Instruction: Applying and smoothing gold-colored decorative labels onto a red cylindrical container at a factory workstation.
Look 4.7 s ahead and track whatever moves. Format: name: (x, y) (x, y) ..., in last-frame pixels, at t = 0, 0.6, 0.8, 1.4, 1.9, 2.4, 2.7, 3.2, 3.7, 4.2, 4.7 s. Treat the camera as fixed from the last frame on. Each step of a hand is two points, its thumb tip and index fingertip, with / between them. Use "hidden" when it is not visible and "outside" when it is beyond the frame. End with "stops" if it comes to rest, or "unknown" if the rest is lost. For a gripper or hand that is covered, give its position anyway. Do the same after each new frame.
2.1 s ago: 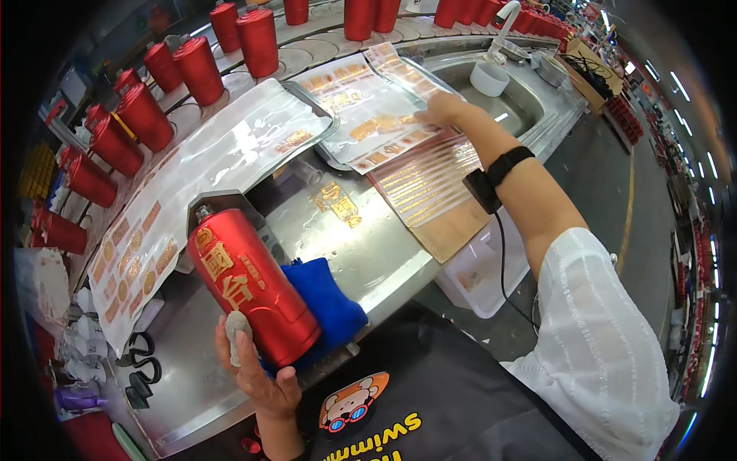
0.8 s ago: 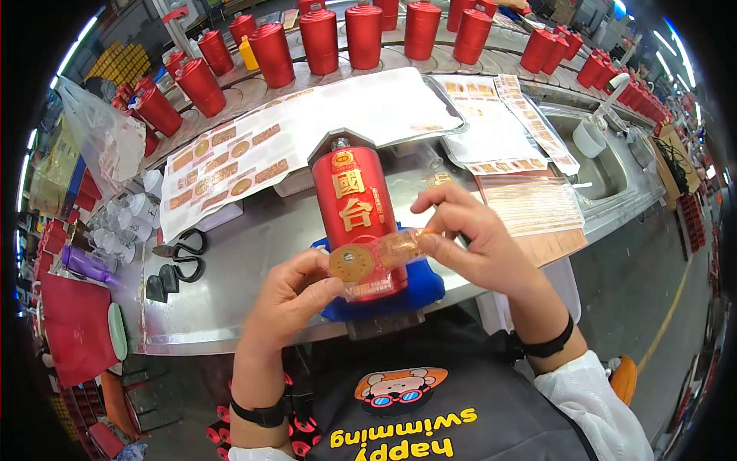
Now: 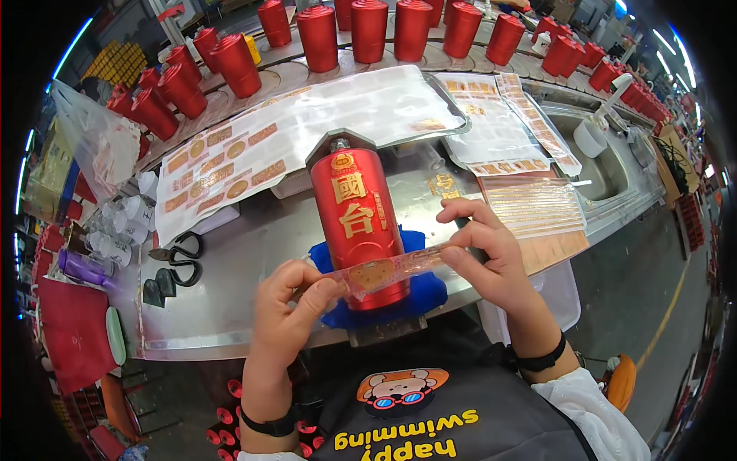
gold label strip with round medallion: (372, 273) (370, 259) (372, 258) (372, 256) (372, 257) (373, 257) (370, 260) stops
green plastic scraper: hidden (470, 245) (468, 245) (467, 240) (465, 241) (464, 243) (460, 246) (460, 249) (459, 249) stops
left hand: (331, 282)/(327, 294) (310, 268)/(305, 274) (346, 291)/(348, 265) (328, 269)/(319, 254) (329, 258)/(323, 249) (322, 266)/(325, 274) (308, 268)/(310, 281) (307, 267)/(308, 280) (301, 259)/(306, 262) (355, 260)/(317, 218) (353, 258)/(323, 217)
right hand: (445, 254)/(450, 255) (439, 250)/(444, 251) (439, 249)/(443, 250) (438, 246)/(444, 245) (436, 245)/(440, 244) (435, 247)/(437, 247) (431, 249)/(433, 249) (431, 252)/(435, 252) (430, 252)/(434, 252) stops

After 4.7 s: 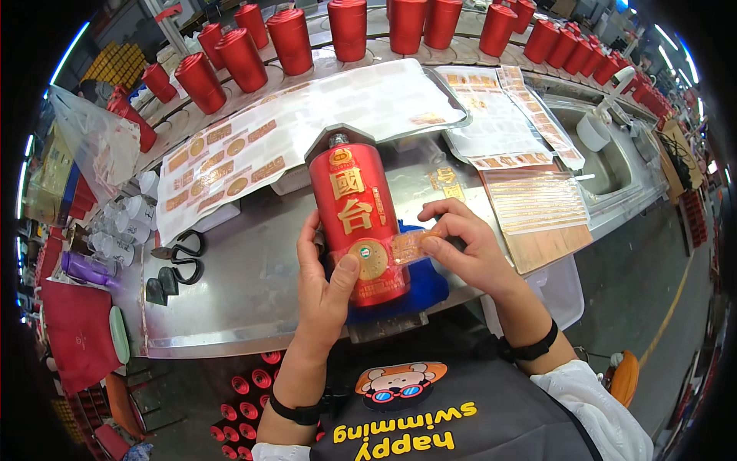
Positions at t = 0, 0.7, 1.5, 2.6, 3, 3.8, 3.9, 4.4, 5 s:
green plastic scraper: (455, 242) (442, 239) hidden (434, 263) (436, 274) (420, 272) (421, 270) (419, 267) (433, 259)
left hand: (352, 254)/(322, 213) (364, 261)/(321, 212) (356, 256)/(320, 213) (372, 251)/(316, 200) (370, 250)/(315, 200) (365, 295)/(315, 229) (356, 282)/(320, 226) (359, 274)/(324, 223) (379, 293)/(322, 230)
right hand: (425, 247)/(430, 246) (414, 244)/(418, 241) (420, 248)/(416, 223) (423, 282)/(392, 271) (429, 290)/(401, 278) (420, 278)/(417, 262) (419, 272)/(416, 256) (417, 268)/(417, 249) (430, 268)/(427, 247)

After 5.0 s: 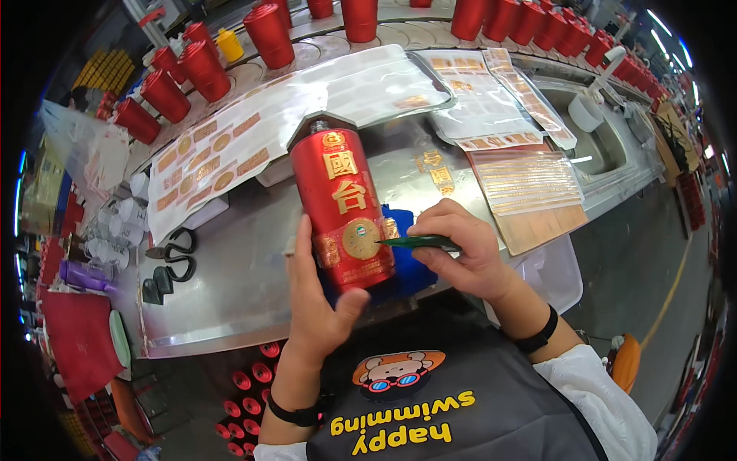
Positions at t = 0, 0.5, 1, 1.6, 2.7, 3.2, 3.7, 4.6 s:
gold label strip with round medallion: (362, 239) (346, 244) (345, 243) (350, 241) (337, 244) stops
green plastic scraper: (419, 242) (406, 250) (406, 257) hidden (424, 231) (418, 230) (411, 228) (441, 195)
left hand: (366, 280)/(305, 219) (333, 280)/(302, 216) (325, 276)/(300, 221) (369, 280)/(321, 229) (358, 235)/(295, 195) (357, 234)/(294, 195) (345, 231)/(296, 193) (349, 231)/(293, 192)
right hand: (416, 252)/(412, 230) (407, 271)/(372, 257) (406, 279)/(370, 269) (405, 251)/(391, 220) (395, 236)/(400, 232) (393, 233)/(397, 232) (383, 232)/(389, 233) (424, 203)/(426, 181)

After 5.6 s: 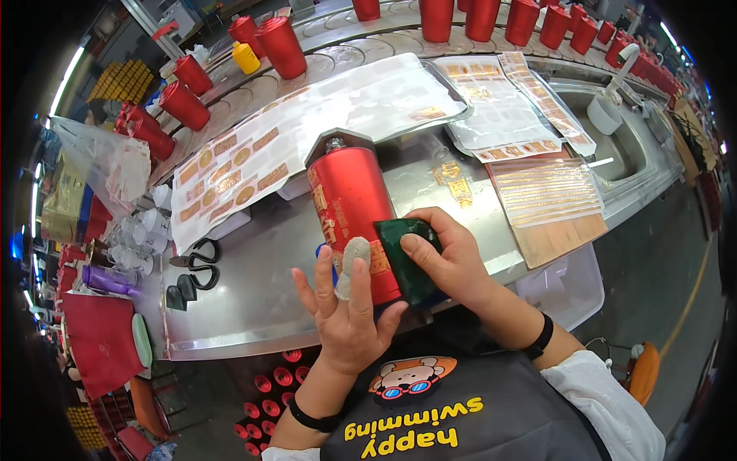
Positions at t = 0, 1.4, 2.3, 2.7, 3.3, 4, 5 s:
gold label strip with round medallion: (374, 258) (347, 264) (359, 260) (353, 261) (356, 261) (368, 254) (386, 253)
green plastic scraper: (408, 254) (415, 241) (410, 241) (410, 232) (411, 220) (394, 271) (371, 240)
left hand: (403, 303)/(357, 257) (375, 305)/(389, 291) (382, 294)/(324, 248) (378, 299)/(320, 252) (379, 297)/(324, 250) (381, 293)/(340, 246) (393, 292)/(326, 236)
right hand: (402, 242)/(404, 224) (409, 229)/(410, 211) (405, 257)/(409, 239) (414, 316)/(404, 295) (403, 226)/(408, 216) (408, 281)/(413, 277) (393, 268)/(381, 257)

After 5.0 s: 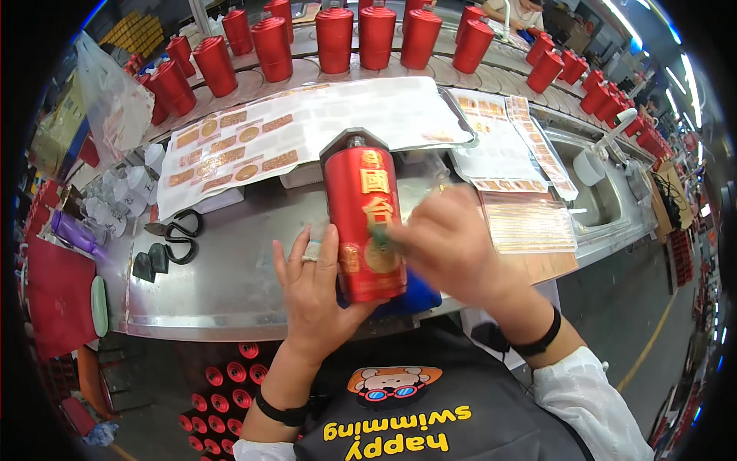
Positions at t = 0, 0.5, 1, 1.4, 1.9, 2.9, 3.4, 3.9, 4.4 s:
red cylindrical bottle with gold characters: (365, 221) (367, 222) (369, 223) (372, 223) (373, 221) (392, 219) (389, 180) stops
gold label strip with round medallion: (381, 255) (385, 253) (378, 255) (372, 255) (363, 256) (365, 256) (367, 254) hidden hidden
green plastic scraper: (381, 236) (399, 281) (399, 302) (419, 252) (403, 296) (413, 269) (415, 267) hidden hidden
left hand: (381, 295)/(328, 227) (384, 298)/(326, 227) (382, 297)/(325, 228) (378, 298)/(323, 229) (374, 296)/(323, 229) (370, 300)/(391, 286) (323, 309)/(320, 280) (315, 380)/(305, 210) (394, 360)/(321, 216)
right hand: (396, 267)/(391, 254) (411, 289)/(408, 268) (411, 305)/(407, 288) (411, 258)/(416, 241) (421, 310)/(416, 294) (408, 255)/(407, 254) (415, 254)/(411, 249) (364, 292)/(377, 262) (373, 287)/(378, 267)

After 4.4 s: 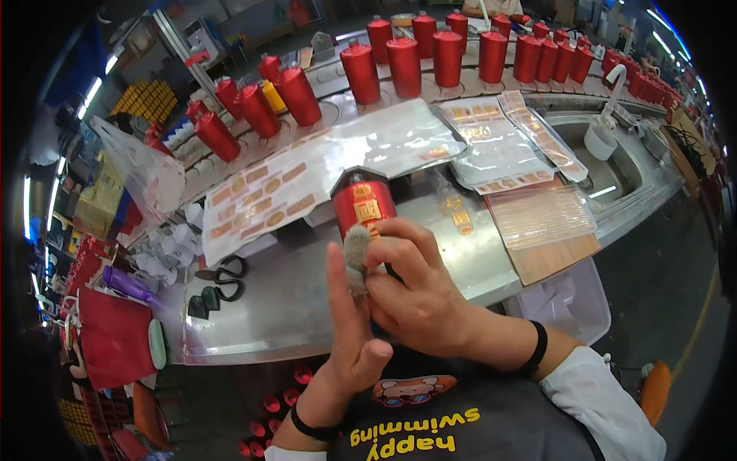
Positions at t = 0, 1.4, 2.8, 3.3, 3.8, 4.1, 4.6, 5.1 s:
red cylindrical bottle with gold characters: (365, 207) (374, 243) stops
green plastic scraper: hidden hidden (431, 267) (447, 260) stops
left hand: (384, 349)/(327, 245) (380, 289)/(340, 238) (400, 307)/(349, 257) (369, 298)/(349, 265) (368, 280)/(353, 260) (373, 278)/(361, 278) (358, 282)/(352, 284) (363, 290)/(354, 276)
right hand: (377, 296)/(377, 279) (413, 289)/(407, 251) (427, 269)/(423, 255) (439, 254)/(439, 242) (437, 253)/(436, 242) (438, 254)/(435, 244) stops

